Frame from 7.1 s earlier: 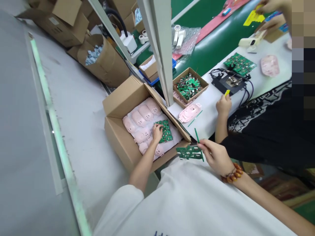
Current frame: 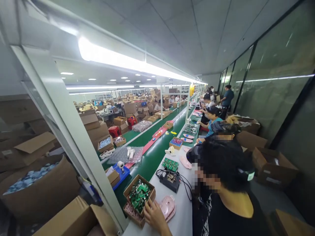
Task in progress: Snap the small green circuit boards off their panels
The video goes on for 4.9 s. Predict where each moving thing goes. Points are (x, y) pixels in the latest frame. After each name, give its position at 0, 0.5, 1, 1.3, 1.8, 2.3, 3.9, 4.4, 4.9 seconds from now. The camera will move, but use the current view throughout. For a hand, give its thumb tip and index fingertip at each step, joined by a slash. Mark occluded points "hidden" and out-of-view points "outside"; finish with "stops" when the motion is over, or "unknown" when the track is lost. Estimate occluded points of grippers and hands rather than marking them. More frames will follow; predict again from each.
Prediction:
right hand: (140, 218)/(136, 216) outside outside outside outside outside unknown

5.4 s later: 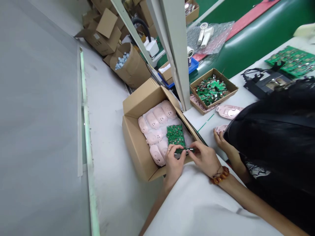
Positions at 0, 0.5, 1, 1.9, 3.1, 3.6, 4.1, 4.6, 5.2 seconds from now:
green circuit board panel: (183, 151) (187, 153) (188, 148) (189, 144) (193, 107) (204, 91) hidden hidden hidden
green circuit board panel section: hidden hidden hidden hidden hidden hidden (171, 135) (175, 139) (178, 144)
left hand: (183, 150)/(184, 149) (187, 151)/(189, 149) (183, 150)/(184, 146) (188, 147)/(186, 146) (195, 109)/(193, 108) (199, 100)/(200, 88) (171, 136)/(169, 131) (171, 137)/(171, 136) (181, 143)/(181, 144)
right hand: (189, 149)/(190, 150) (192, 150)/(196, 156) (193, 147)/(196, 150) (191, 147)/(190, 139) (201, 132)/(200, 133) (198, 143)/(195, 145) (190, 146)/(188, 147) (180, 139)/(178, 133) (183, 141)/(181, 137)

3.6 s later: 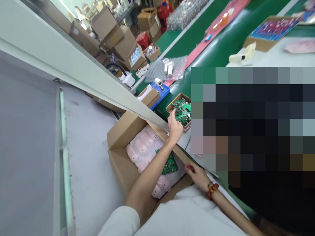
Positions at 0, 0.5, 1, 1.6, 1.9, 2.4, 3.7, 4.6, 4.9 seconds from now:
green circuit board panel section: hidden (162, 162) (164, 168) (168, 175) (171, 174) (176, 170) (181, 175) (182, 173) (180, 172)
left hand: (176, 124)/(174, 114) (161, 163)/(158, 158) (160, 167)/(160, 165) (171, 173)/(172, 173) (172, 175)/(173, 174) (175, 173)/(177, 171) (178, 175)/(179, 172) (182, 177)/(183, 178) (179, 177)/(180, 179)
right hand: (186, 169)/(184, 171) (180, 173)/(179, 174) (169, 167)/(166, 161) (172, 170)/(169, 166) (176, 174)/(175, 172) (182, 172)/(183, 173) (185, 174)/(187, 176) (187, 177)/(188, 172) (191, 171)/(191, 168)

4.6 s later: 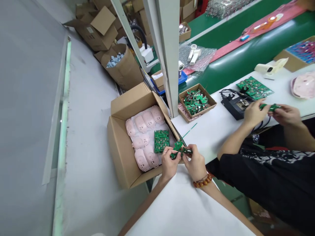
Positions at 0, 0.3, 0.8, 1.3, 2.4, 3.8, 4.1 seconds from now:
green circuit board panel section: (179, 150) (178, 148) (182, 143) (170, 134) (174, 142) (176, 154) (176, 149)
left hand: (179, 153)/(179, 154) (175, 152)/(176, 154) (178, 146)/(180, 147) (170, 138)/(171, 138) (172, 142)/(175, 140) (176, 153)/(177, 152) (172, 150)/(174, 146)
right hand: (184, 153)/(185, 150) (190, 149)/(190, 147) (181, 145)/(183, 143) (189, 125)/(188, 129) (176, 142)/(176, 143) (178, 153)/(181, 159) (180, 149)/(181, 151)

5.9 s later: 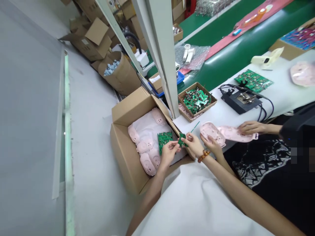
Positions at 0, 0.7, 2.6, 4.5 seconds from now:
green circuit board panel section: (182, 140) (199, 111) hidden hidden
green circuit board panel section: hidden (164, 144) (174, 146) (207, 102)
left hand: (180, 144)/(178, 143) (162, 142)/(162, 137) (174, 143)/(172, 143) unknown
right hand: (179, 138)/(186, 140) (194, 113)/(193, 111) unknown

